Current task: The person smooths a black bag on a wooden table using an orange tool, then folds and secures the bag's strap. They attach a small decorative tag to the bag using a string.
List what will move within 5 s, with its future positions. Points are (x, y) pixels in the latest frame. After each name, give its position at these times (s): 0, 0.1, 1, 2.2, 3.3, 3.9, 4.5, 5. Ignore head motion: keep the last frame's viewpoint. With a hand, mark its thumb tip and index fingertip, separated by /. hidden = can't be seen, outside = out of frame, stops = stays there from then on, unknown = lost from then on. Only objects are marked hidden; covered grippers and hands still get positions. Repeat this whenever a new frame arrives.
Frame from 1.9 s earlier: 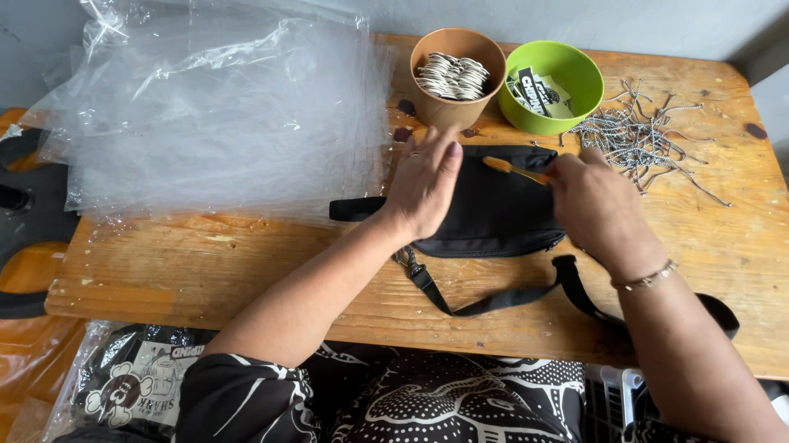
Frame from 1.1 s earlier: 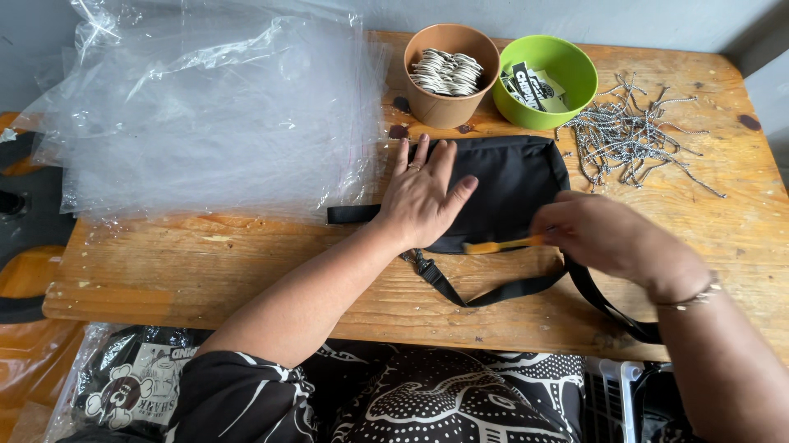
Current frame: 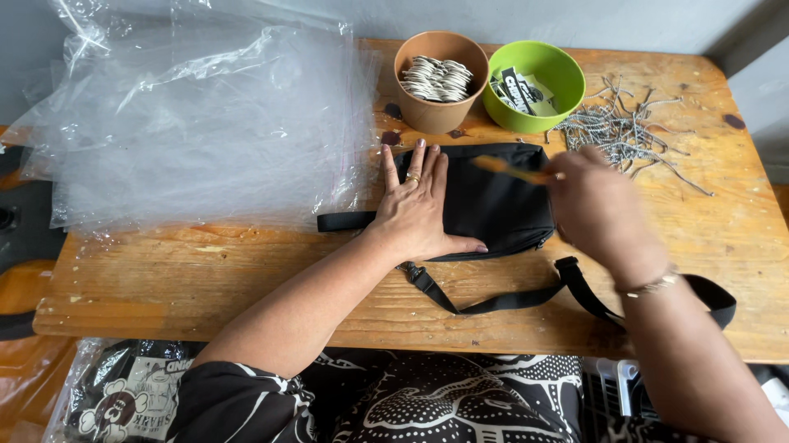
black printed bag with strap: (472, 203) (473, 204) (463, 207) (465, 181) (476, 220) (466, 227) (462, 243) (467, 243)
orange toothbrush: (533, 176) (504, 185) (552, 232) (636, 204) stops
left hand: (487, 249)/(442, 154) (489, 248)/(443, 162) (485, 244)/(428, 169) (488, 223)/(477, 221) (424, 150)/(421, 155) (454, 185)/(423, 144) (420, 182)/(415, 143) (473, 217)/(468, 191)
right hand: (551, 181)/(548, 173) (512, 185)/(509, 181) (573, 236)/(571, 234) (548, 209)/(530, 176) (471, 263)/(496, 247) (532, 187)/(528, 174) (547, 251)/(560, 189) (554, 282)/(588, 204)

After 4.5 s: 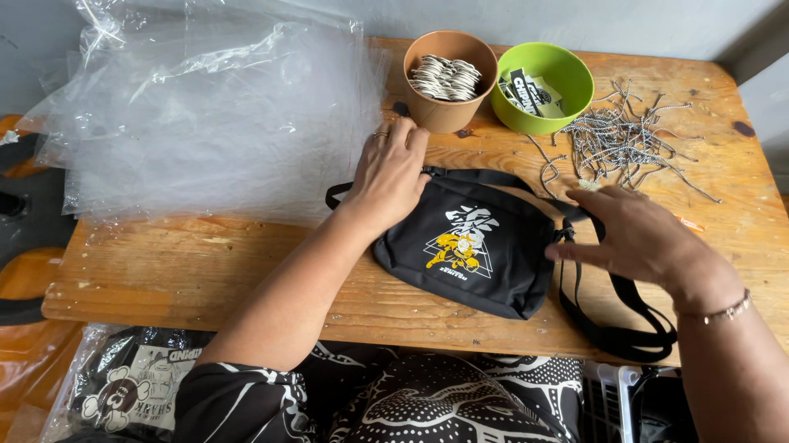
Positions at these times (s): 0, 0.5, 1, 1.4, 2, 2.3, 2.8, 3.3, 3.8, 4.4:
left hand: (425, 180)/(421, 142) (477, 217)/(473, 191) (469, 187)/(467, 194) (470, 187)/(468, 199) (469, 193)/(474, 197) (460, 196)/(470, 196) (468, 189)/(469, 193) (473, 192)/(471, 192) (483, 196)/(468, 188) (466, 201)/(448, 190)
right hand: (551, 252)/(566, 190) (557, 283)/(593, 206) (581, 300)/(587, 221) (638, 183)/(604, 176) (523, 170)/(507, 133) (486, 153)/(466, 139) (490, 147)/(497, 142) (501, 186)/(489, 195) (488, 216)/(488, 204) (489, 205)/(495, 190)

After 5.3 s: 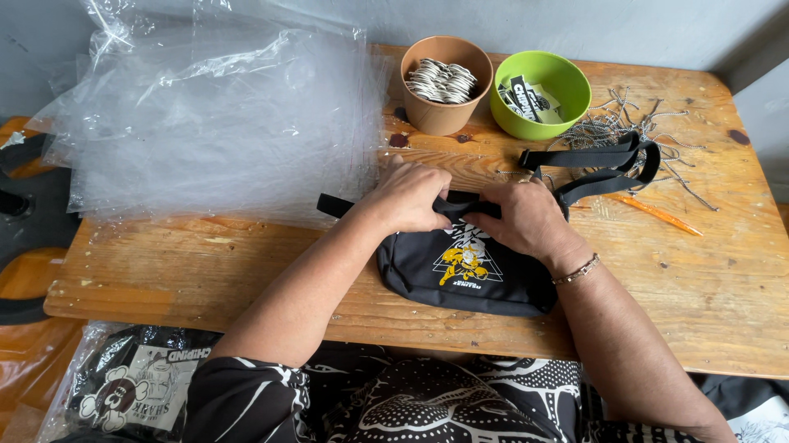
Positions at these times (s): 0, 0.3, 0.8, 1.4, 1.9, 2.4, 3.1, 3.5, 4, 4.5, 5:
left hand: (449, 222)/(442, 202) (456, 206)/(441, 204) (440, 187)/(428, 187) (482, 217)/(482, 191) (477, 221)/(500, 203) (488, 221)/(487, 206) (449, 158)/(451, 151) (448, 163)/(450, 155) (477, 168)/(460, 130) (455, 149)/(453, 145) (484, 202)/(458, 145)
right hand: (473, 218)/(486, 209) (467, 216)/(489, 211) (473, 215)/(488, 196) (565, 172)/(556, 153) (572, 167)/(568, 154) (508, 164)/(517, 160) (513, 182)/(518, 159) (521, 144)/(556, 122) (492, 173)/(497, 159) (472, 206)/(476, 155) (502, 177)/(494, 154)

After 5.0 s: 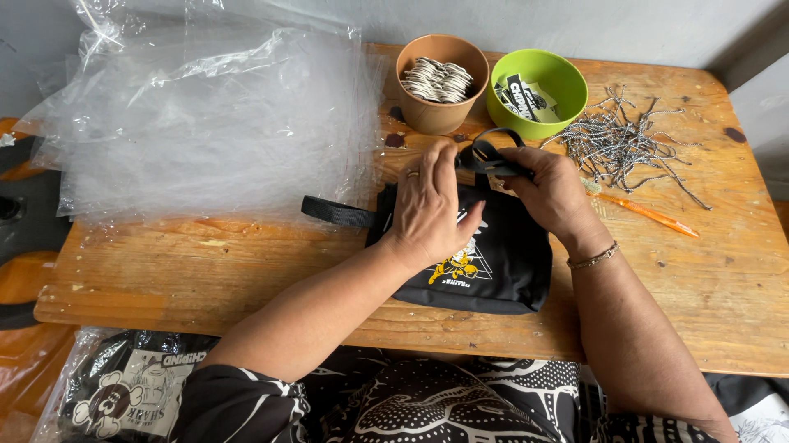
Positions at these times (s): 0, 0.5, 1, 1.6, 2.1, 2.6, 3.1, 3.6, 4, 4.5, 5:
black printed bag with strap: (462, 249) (461, 251) (463, 253) (464, 260) (464, 265) (464, 267) (465, 269) (469, 271) (467, 274) (463, 280) (461, 282)
left hand: (481, 202)/(454, 145) (469, 212)/(460, 139) (465, 212)/(474, 159) (475, 215)/(477, 169) (480, 207)/(465, 203) (495, 229)/(460, 212) (499, 218)/(478, 188) (486, 240)/(485, 186) (477, 230)/(477, 203) (477, 219)/(446, 224) (480, 215)/(447, 230)
right hand: (500, 176)/(491, 153) (496, 172)/(488, 147) (502, 172)/(492, 170) (479, 194)/(480, 180) (478, 218)/(483, 211) (488, 217)/(479, 214) (489, 253)/(481, 230) (483, 251)/(480, 224) (499, 246)/(501, 221) (487, 242)/(499, 201) (486, 241)/(497, 230)

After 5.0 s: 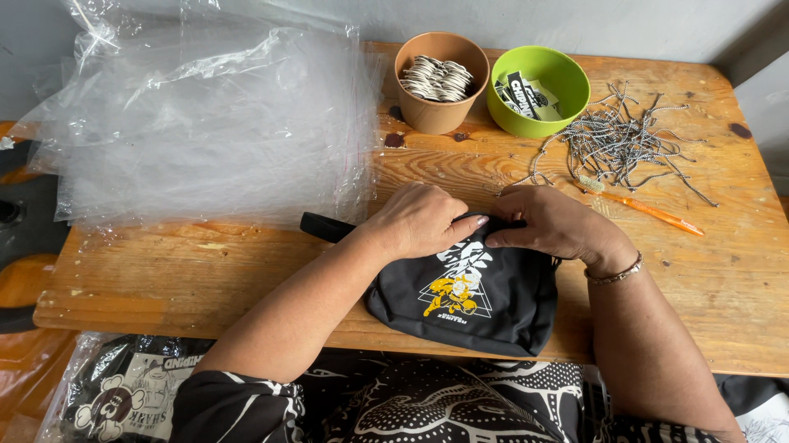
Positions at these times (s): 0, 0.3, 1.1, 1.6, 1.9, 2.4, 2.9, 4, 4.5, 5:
black printed bag with strap: (462, 284) (464, 276) (475, 269) (474, 270) (472, 270) (472, 270) (478, 267) (479, 254) stops
left hand: (480, 216)/(447, 231) (481, 207)/(445, 217) (484, 241)/(443, 213) (479, 254)/(448, 199) (485, 262)/(449, 200) (489, 252)/(447, 201) (494, 242)/(445, 200) (463, 186)/(451, 182) (463, 184)/(451, 176) (488, 183)/(483, 172)
right hand: (487, 242)/(497, 231) (475, 251)/(475, 227) (481, 239)/(477, 219) (463, 236)/(458, 194) (469, 238)/(477, 227) (453, 215)/(463, 218) (470, 206)/(471, 211) (485, 186)/(498, 178) (448, 235)/(483, 188) (447, 249)/(476, 186)

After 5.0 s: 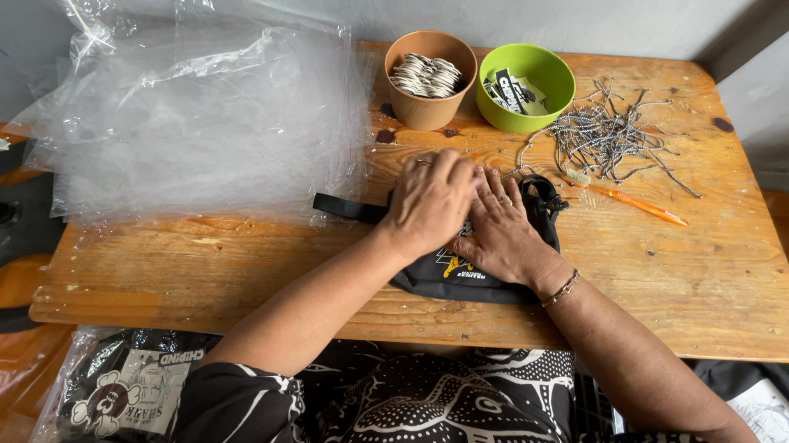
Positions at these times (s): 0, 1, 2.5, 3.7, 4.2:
black printed bag with strap: (471, 242) (457, 252) (464, 264) (461, 258) (458, 264)
left hand: (475, 177)/(471, 166) (481, 205)/(479, 191) (486, 217)/(483, 194) (494, 200)/(441, 222) (466, 192)/(435, 214)
right hand: (436, 242)/(465, 181) (511, 179)/(509, 167) (492, 232)/(489, 223) (485, 216)/(476, 201) (481, 225)/(470, 219)

